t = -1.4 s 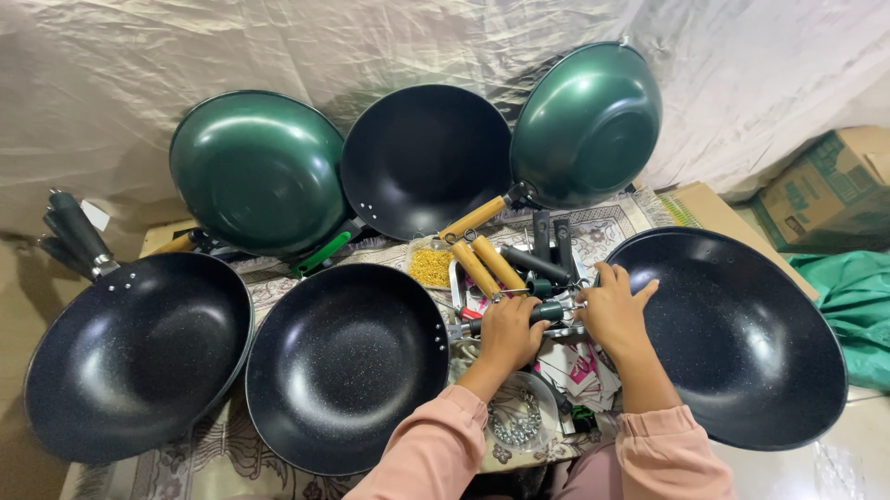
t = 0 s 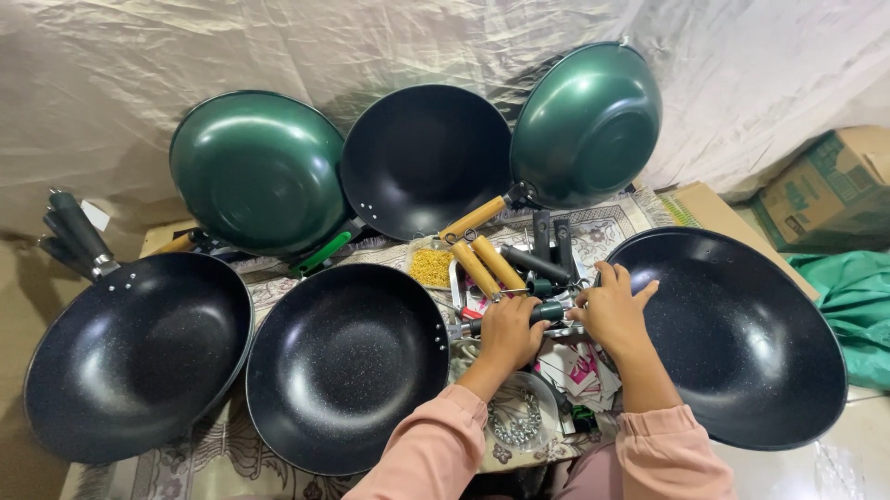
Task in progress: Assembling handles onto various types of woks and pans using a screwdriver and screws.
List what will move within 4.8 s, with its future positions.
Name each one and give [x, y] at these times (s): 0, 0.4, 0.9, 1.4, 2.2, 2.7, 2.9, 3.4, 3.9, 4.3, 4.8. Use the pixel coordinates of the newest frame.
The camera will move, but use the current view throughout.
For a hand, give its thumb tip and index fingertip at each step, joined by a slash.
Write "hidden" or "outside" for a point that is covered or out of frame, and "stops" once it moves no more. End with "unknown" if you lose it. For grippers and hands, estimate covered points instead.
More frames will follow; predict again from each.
right hand: [573, 315]/[580, 311] [584, 303]/[584, 303] [580, 313]/[582, 307] [580, 305]/[583, 305] [582, 305]/[582, 302] [580, 309]/[581, 305] [581, 305]/[583, 303] [577, 318]/[579, 310] [579, 307]/[581, 303] [582, 313]/[571, 291] [580, 305]/[571, 292]

